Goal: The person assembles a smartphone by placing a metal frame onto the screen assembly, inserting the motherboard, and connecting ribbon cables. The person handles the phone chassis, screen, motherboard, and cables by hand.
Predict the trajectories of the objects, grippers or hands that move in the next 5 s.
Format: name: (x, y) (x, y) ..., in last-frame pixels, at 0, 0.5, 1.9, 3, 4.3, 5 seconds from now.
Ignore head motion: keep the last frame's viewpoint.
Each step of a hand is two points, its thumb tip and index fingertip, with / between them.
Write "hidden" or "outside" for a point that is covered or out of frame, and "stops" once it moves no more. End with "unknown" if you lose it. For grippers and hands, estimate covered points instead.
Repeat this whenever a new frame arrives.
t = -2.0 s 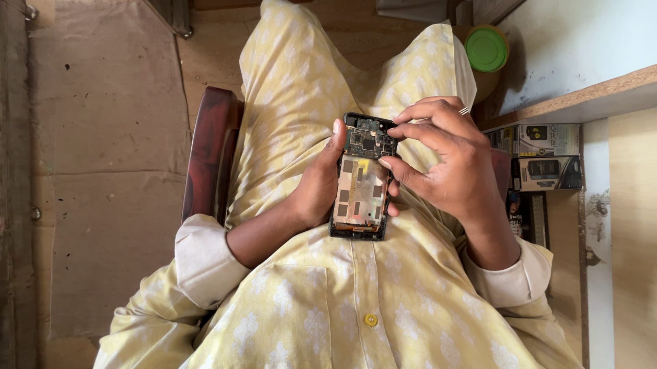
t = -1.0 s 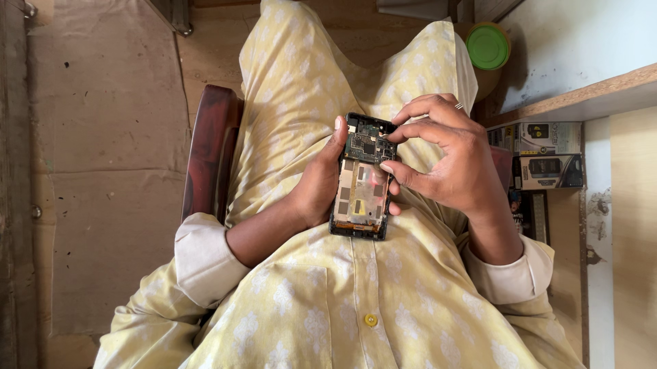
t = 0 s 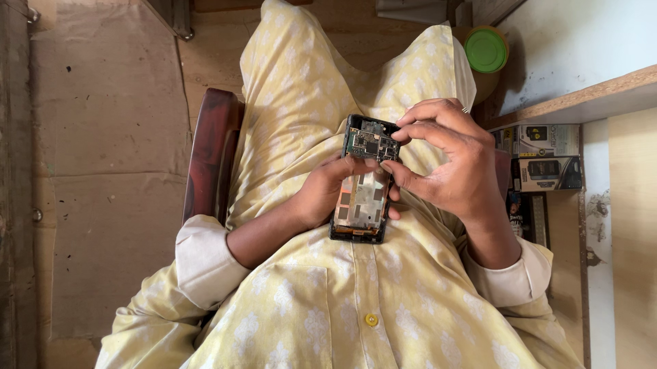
open smartphone chassis: (363, 187) (364, 187) (367, 183) (366, 183) (387, 168) (442, 42)
phone motherboard: (372, 142) (372, 145) (372, 139) (371, 139) (399, 129) outside
left hand: (368, 159)/(392, 167) (366, 162)/(389, 167) (364, 149)/(395, 155) (361, 151)/(391, 148) (371, 132)/(410, 142) outside/(470, 33)
right hand: (390, 160)/(400, 136) (389, 161)/(402, 139) (391, 133)/(382, 125) (390, 136)/(381, 128) (409, 124)/(404, 121) outside

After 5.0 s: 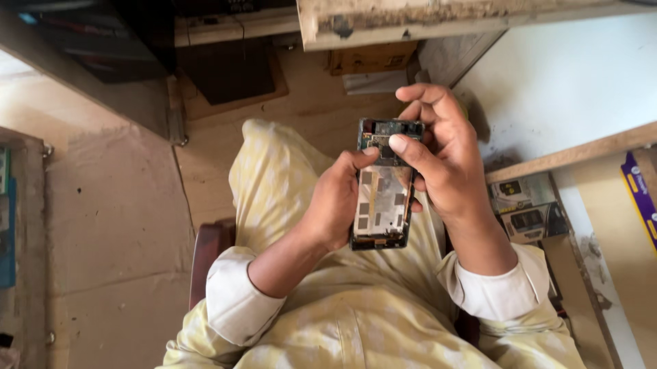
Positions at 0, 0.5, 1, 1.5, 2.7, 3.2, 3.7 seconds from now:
open smartphone chassis: (385, 188) (358, 86) (332, 37) (329, 23) (311, 24) stops
phone motherboard: (388, 145) (352, 39) outside outside outside stops
left hand: (367, 151)/(409, 169) (330, 36)/(396, 27) outside outside outside outside outside
right hand: (395, 140)/(402, 98) (443, 30)/(446, 32) (442, 31)/(443, 29) outside outside outside outside

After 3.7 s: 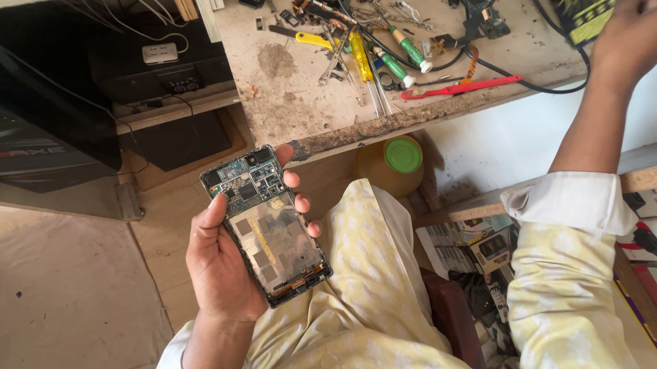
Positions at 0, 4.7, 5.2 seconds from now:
open smartphone chassis: (266, 225) (270, 240) (270, 239)
phone motherboard: (246, 181) (251, 197) (252, 196)
left hand: (220, 195)/(282, 152) (221, 207)/(290, 165) (221, 205)/(290, 164)

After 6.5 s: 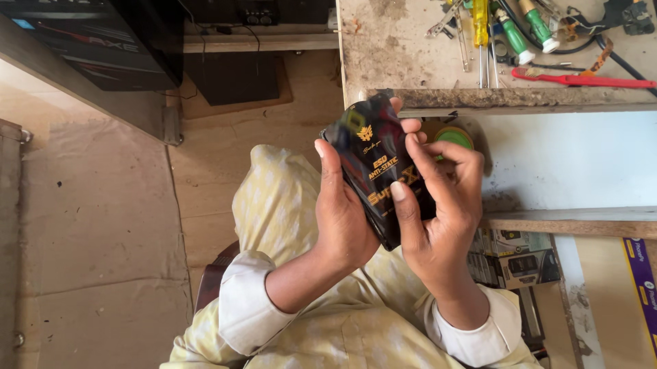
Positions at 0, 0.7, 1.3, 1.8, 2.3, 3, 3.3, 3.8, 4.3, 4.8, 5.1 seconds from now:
open smartphone chassis: (359, 179) hidden hidden hidden hidden hidden hidden hidden hidden hidden outside
black Super X screen protector: (382, 170) (367, 167) (346, 159) (334, 150) (327, 127) (313, 147) (281, 125) (287, 110) (420, 55) outside (447, 14)
left hand: (311, 143)/(387, 107) (346, 138)/(377, 101) (331, 135)/(308, 71) (322, 124)/(294, 65) (313, 96)/(283, 32) (294, 106)/(273, 66) (262, 90)/(233, 59) (263, 74)/(249, 45) (417, 12)/outside outside outside
right hand: (395, 180)/(412, 138) (403, 181)/(414, 154) (392, 195)/(403, 184) (400, 188)/(404, 165) (475, 286)/(503, 267) (476, 307)/(496, 297) (481, 294)/(499, 286) (491, 273)/(507, 268) (489, 121)/(505, 98) (462, 36)/outside (512, 31)/(521, 24)

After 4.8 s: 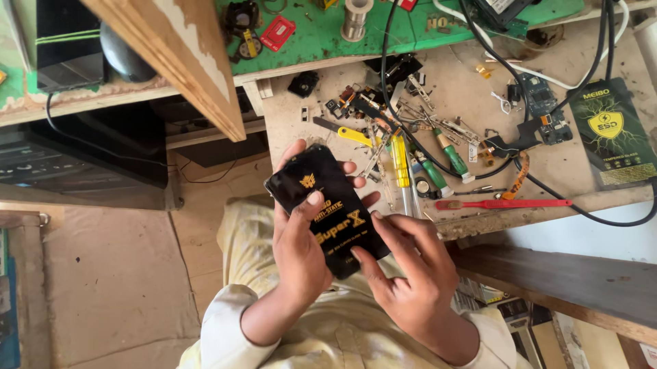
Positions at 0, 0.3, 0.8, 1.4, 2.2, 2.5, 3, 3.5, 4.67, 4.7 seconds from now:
open smartphone chassis: hidden (318, 205) (327, 206) (328, 216) (333, 212) (335, 213) (343, 219) (349, 219) (364, 225) (364, 225)
phone motherboard: hidden hidden (309, 167) (309, 178) (318, 174) (320, 175) (331, 178) (341, 180) (362, 185) (363, 185)
black Super X screen protector: (331, 212) (357, 193) (465, 129) stops
orange and black ribbon cable: hidden hidden hidden (390, 135) (402, 161) (403, 165) (408, 232) (350, 250) (344, 256) (343, 256)
left hand: (316, 196)/(302, 143) (297, 167)/(307, 132) (274, 169)/(307, 131) (269, 180)/(309, 139) (290, 176)/(341, 151) (293, 176)/(346, 152) (291, 174)/(361, 156) (298, 180)/(359, 170) (339, 207)/(344, 180) (339, 209)/(343, 181)
right hand: (360, 246)/(379, 218) (415, 217)/(424, 204) (473, 127)/(496, 110) (408, 120)/(412, 117) (449, 173)/(441, 175) (450, 184)/(444, 182) (428, 201)/(442, 180) (362, 216)/(368, 208) (336, 215)/(349, 206) (335, 215)/(352, 201)

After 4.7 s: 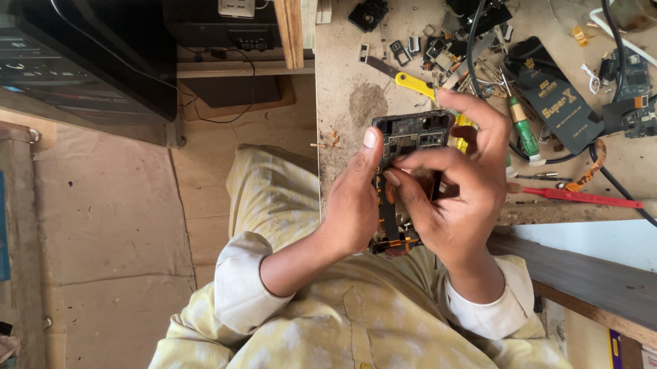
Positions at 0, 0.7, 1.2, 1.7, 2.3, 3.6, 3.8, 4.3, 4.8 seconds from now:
open smartphone chassis: (406, 184) (407, 185) (410, 187) (411, 188) (415, 183) (405, 185) (408, 187) (413, 192) (428, 204)
phone motherboard: (413, 140) (411, 147) (416, 151) (417, 150) (420, 150) (411, 144) (412, 147) (421, 159) (437, 180)
orange and black ribbon cable: (390, 213) (388, 218) (392, 221) (395, 221) (397, 217) (397, 221) (398, 225) (397, 230) (399, 231)
left hand: (381, 163)/(389, 133) (367, 152)/(397, 189) (374, 153)/(405, 194) (376, 155)/(413, 181) (371, 155)/(420, 182) (366, 148)/(421, 151) (370, 151)/(426, 152) (376, 166)/(431, 178) (389, 178)/(407, 200)
right hand: (388, 168)/(412, 154) (394, 179)/(428, 106) (398, 184)/(429, 111) (403, 184)/(426, 115) (403, 184)/(433, 117) (393, 180)/(409, 175) (394, 183)/(408, 177) (401, 198)/(452, 135) (413, 202)/(426, 159)

